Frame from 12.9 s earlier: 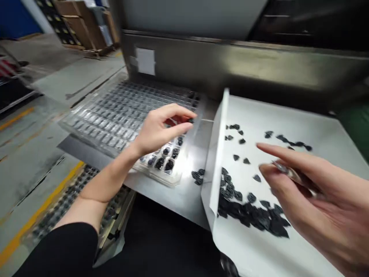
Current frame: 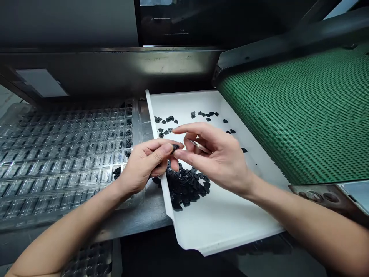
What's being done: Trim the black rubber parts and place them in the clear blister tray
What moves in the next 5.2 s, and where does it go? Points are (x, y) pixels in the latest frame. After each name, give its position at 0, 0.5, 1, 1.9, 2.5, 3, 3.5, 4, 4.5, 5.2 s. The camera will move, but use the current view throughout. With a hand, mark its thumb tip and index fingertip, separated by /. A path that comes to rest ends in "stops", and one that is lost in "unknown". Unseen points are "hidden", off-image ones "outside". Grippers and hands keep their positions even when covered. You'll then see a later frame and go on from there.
metal utility knife: (199, 146) (201, 146) (191, 150) (189, 148) (189, 149) (188, 151) (190, 152) (190, 152) (190, 152) (194, 147)
small black rubber part: (175, 147) (177, 149) (174, 150) (169, 145) (170, 146) (170, 148) (170, 150) (171, 151) (170, 151) (175, 157)
left hand: (174, 143)/(181, 151) (177, 147)/(178, 148) (178, 152)/(178, 138) (169, 145)/(169, 141) (169, 148)/(171, 142) (169, 151)/(171, 144) (169, 152)/(170, 146) (170, 153)/(171, 147) (170, 154)/(171, 146) (176, 159)/(178, 151)
right hand: (174, 152)/(175, 141) (176, 145)/(180, 149) (174, 146)/(181, 151) (179, 151)/(168, 135) (181, 151)/(172, 135) (181, 152)/(171, 138) (183, 152)/(171, 139) (184, 152)/(171, 140) (183, 152)/(171, 141) (182, 148)/(183, 153)

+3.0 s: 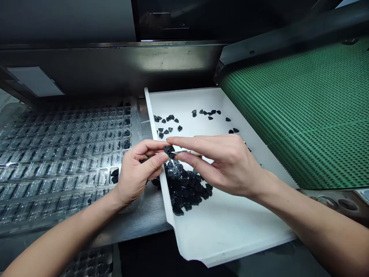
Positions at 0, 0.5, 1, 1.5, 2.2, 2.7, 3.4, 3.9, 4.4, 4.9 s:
metal utility knife: (189, 153) (191, 154) (191, 155) (191, 155) (195, 149) (190, 159) (193, 161) (189, 168) (192, 157) (203, 161)
small black rubber part: (169, 151) (169, 153) (170, 154) (169, 154) (175, 160) (172, 163) (109, 158) (110, 153) hidden hidden
left hand: (169, 154)/(170, 146) (168, 154)/(169, 148) (169, 156)/(170, 149) (169, 157)/(170, 149) (176, 164)/(178, 154) (176, 170)/(175, 163) (110, 160)/(114, 155) (110, 144)/(119, 144) unknown
right hand: (181, 154)/(170, 140) (183, 154)/(171, 140) (184, 154)/(170, 142) (183, 155)/(170, 143) (182, 150)/(183, 155) (178, 163)/(184, 169) (177, 165)/(180, 167) (174, 168)/(178, 173) (168, 168)/(167, 149) (176, 166)/(178, 162)

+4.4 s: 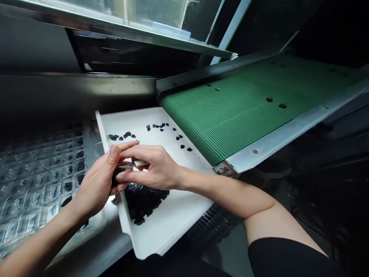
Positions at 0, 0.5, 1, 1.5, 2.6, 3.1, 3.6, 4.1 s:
metal utility knife: (136, 164) (139, 164) (140, 157) (142, 151) (141, 153) (139, 157) (136, 158) (133, 159)
small black rubber part: hidden hidden (126, 163) (121, 161) (123, 170) (124, 167) (115, 158) (113, 160)
right hand: (115, 178)/(114, 162) (120, 174)/(122, 171) (122, 159)/(130, 164) (127, 144)/(129, 152) (115, 172)/(128, 166) (117, 165)/(126, 163) (131, 147)/(121, 144) (126, 163)/(116, 148)

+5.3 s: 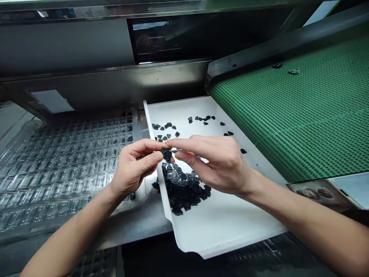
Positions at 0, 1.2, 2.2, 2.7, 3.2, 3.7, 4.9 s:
metal utility knife: (183, 152) (192, 149) (194, 147) (191, 145) (191, 147) (211, 135) (267, 64)
small black rubber part: (167, 154) (171, 157) (172, 157) (170, 155) (173, 158) (152, 142) (145, 139)
bunch of black rubber parts: hidden hidden (144, 161) (145, 163) (146, 165) (133, 168) hidden
left hand: (165, 151)/(167, 148) (170, 156)/(173, 151) (173, 158)/(174, 149) (170, 155)/(173, 149) (175, 160)/(177, 153) (150, 141)/(155, 136) (141, 136)/(146, 134)
right hand: (177, 154)/(167, 146) (176, 152)/(170, 148) (177, 157)/(181, 161) (174, 158)/(179, 160) (181, 158)/(183, 160) (197, 151)/(208, 161) (240, 68)/(262, 69)

